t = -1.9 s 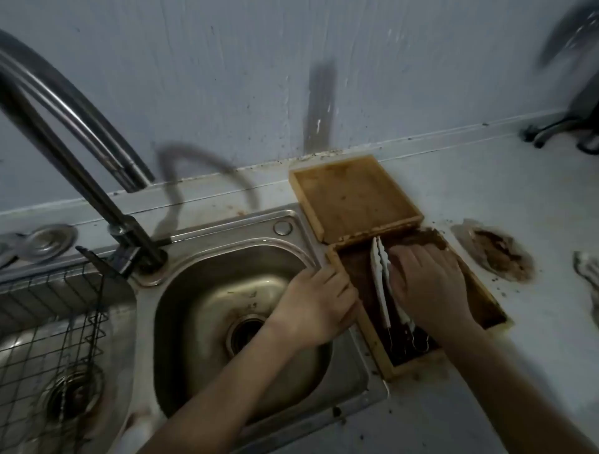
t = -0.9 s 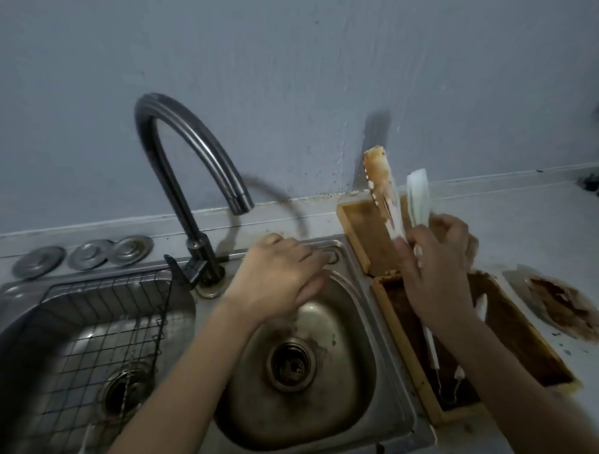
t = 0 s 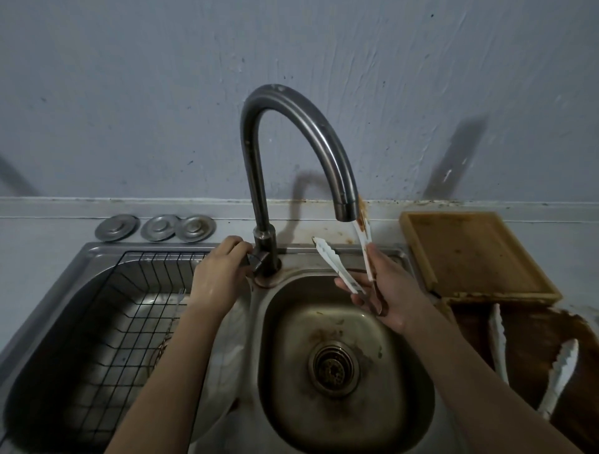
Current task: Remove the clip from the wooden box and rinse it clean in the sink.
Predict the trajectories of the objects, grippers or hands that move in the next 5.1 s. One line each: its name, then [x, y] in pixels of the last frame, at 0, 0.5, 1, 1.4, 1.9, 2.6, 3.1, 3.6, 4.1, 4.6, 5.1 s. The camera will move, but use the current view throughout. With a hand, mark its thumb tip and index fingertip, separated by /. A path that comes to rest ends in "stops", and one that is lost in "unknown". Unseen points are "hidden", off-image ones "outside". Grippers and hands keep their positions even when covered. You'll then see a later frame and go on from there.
white plastic tongs: [356, 261] [356, 263] [357, 263] [357, 266] [324, 256] [322, 284] [312, 282] [315, 272] [338, 309] [346, 317] [351, 316]
left hand: [246, 272]/[249, 255] [247, 275]/[242, 264] [248, 276]/[241, 264] [248, 278]/[242, 264] [335, 285]/[333, 265] [330, 294]/[346, 303] [322, 290]/[328, 286] [327, 277]/[332, 285] [322, 294]/[344, 304] [309, 295]/[340, 316] [331, 290]/[331, 313]
right hand: [366, 243]/[355, 251] [367, 244]/[356, 249] [368, 246]/[357, 248] [362, 246]/[351, 251] [335, 265]/[318, 275] [339, 283]/[326, 301] [327, 308]/[320, 299] [327, 274]/[331, 299] [346, 311]/[363, 337] [354, 322]/[376, 345] [365, 324]/[389, 348]

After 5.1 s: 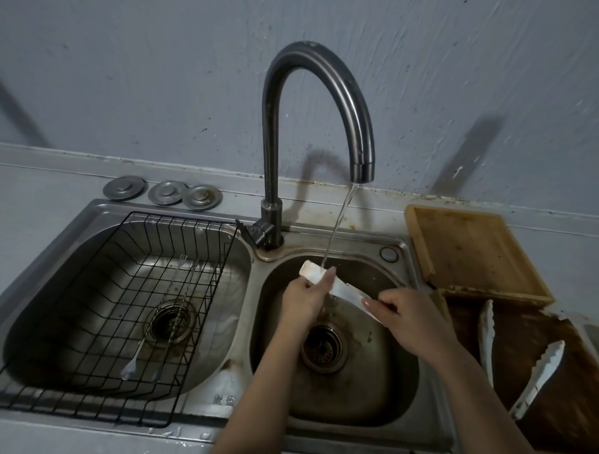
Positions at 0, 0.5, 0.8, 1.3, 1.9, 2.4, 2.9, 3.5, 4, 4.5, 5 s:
white plastic tongs: [348, 292] [353, 298] [359, 302] [380, 279] [371, 279] [378, 280] [365, 281] [364, 299] [350, 296] [354, 272] [313, 254]
left hand: [330, 267]/[328, 289] [300, 269]/[311, 299] [314, 265]/[317, 304] [303, 261]/[328, 282] [332, 276]/[322, 254] [310, 242]/[317, 266] [307, 221]/[309, 252] [338, 271]/[337, 261] [317, 253]/[307, 254] [317, 276]/[319, 276] [317, 269]/[332, 273]
right hand: [361, 300]/[382, 324] [365, 307]/[388, 331] [371, 311]/[393, 331] [381, 279]/[396, 270] [389, 284]/[388, 287] [393, 278]/[384, 295] [372, 280]/[368, 298] [373, 298]/[368, 311] [357, 297]/[357, 307] [347, 283]/[337, 274] [319, 247]/[311, 273]

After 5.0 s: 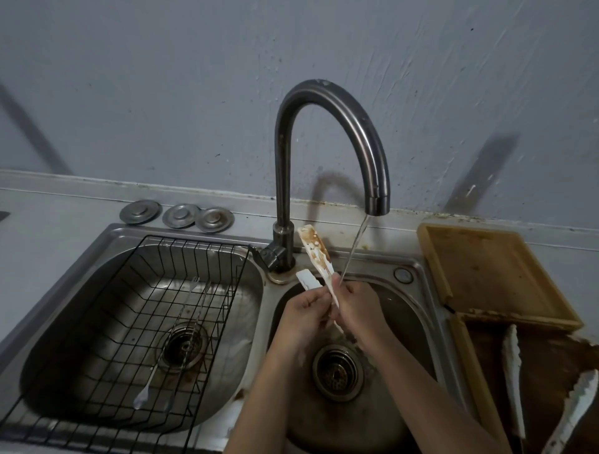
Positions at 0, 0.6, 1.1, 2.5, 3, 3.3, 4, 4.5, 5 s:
white plastic tongs: [327, 279] [339, 293] [341, 316] [385, 297] [377, 287] [374, 293] [355, 305] [335, 295] [348, 295]
left hand: [331, 294]/[347, 300] [344, 307]/[361, 312] [324, 301]/[353, 324] [316, 301]/[338, 321] [305, 288]/[322, 290] [312, 288]/[326, 291] [314, 267]/[328, 279] [331, 263]/[337, 270] [354, 274]/[355, 275]
right hand: [332, 272]/[325, 299] [348, 300]/[352, 311] [351, 309]/[357, 327] [386, 324]/[376, 328] [392, 319]/[392, 299] [398, 309]/[414, 285] [361, 318]/[354, 312] [345, 295]/[342, 324] [358, 287]/[357, 325]

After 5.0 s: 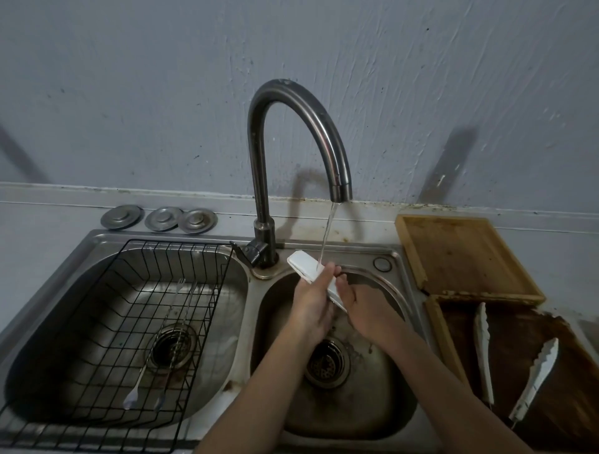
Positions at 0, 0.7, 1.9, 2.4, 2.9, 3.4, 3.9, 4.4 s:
white plastic tongs: [327, 284] [317, 274] [318, 287] [324, 296] [335, 296] [346, 298] [327, 299] [362, 297]
left hand: [332, 264]/[333, 264] [303, 279]/[323, 275] [284, 252]/[284, 247] [251, 253]/[228, 241] [242, 250]/[224, 244] [248, 248]/[230, 232] [248, 247]/[231, 232] [292, 268]/[248, 245]
right hand: [335, 275]/[336, 311] [309, 223]/[316, 245] [320, 258]/[296, 278] [321, 257]/[310, 297] [335, 277]/[321, 307] [326, 279]/[329, 291] [311, 317]/[336, 278] [343, 301]/[360, 278]

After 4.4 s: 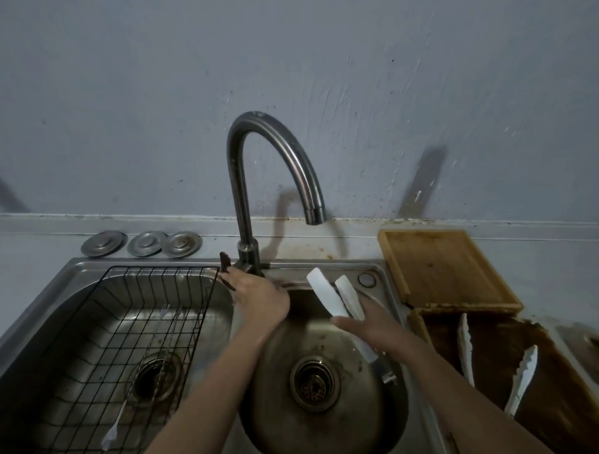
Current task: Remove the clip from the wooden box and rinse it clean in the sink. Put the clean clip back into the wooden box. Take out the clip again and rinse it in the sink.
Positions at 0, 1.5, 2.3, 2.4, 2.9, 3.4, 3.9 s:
white plastic tongs: [348, 314] [426, 268] stops
white plastic tongs: [494, 369] [494, 369] [461, 282] [435, 282] [341, 286] [328, 276] [332, 269]
left hand: [277, 288]/[233, 267] [408, 324]/[433, 314] [398, 307]/[424, 295] [379, 292]/[403, 280] [232, 258]/[221, 227] [228, 251]/[228, 258] [220, 258]/[221, 266]
right hand: [328, 319]/[345, 294] [461, 303]/[477, 288] [454, 310]/[454, 313] [441, 297]/[433, 302] [348, 293]/[335, 289] [328, 284]/[321, 281] [326, 279]/[323, 275]

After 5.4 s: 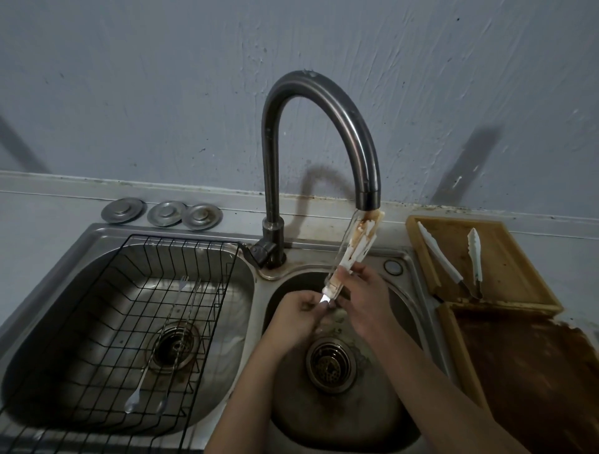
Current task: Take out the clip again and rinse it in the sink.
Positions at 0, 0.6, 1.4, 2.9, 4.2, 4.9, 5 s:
white plastic tongs: [350, 256] [347, 261] [341, 261] [348, 313] [373, 299] [365, 287] [366, 283]
left hand: [326, 303]/[335, 310] [311, 296]/[321, 303] [336, 291]/[348, 305] [325, 288]/[368, 331] [325, 284]/[330, 292] [321, 271]/[319, 259] [321, 262]/[320, 251]
right hand: [336, 270]/[336, 263] [328, 268]/[324, 264] [341, 262]/[343, 275] [355, 308]/[366, 332] [369, 330]/[373, 320] [378, 310]/[370, 279] [375, 310]/[369, 276]

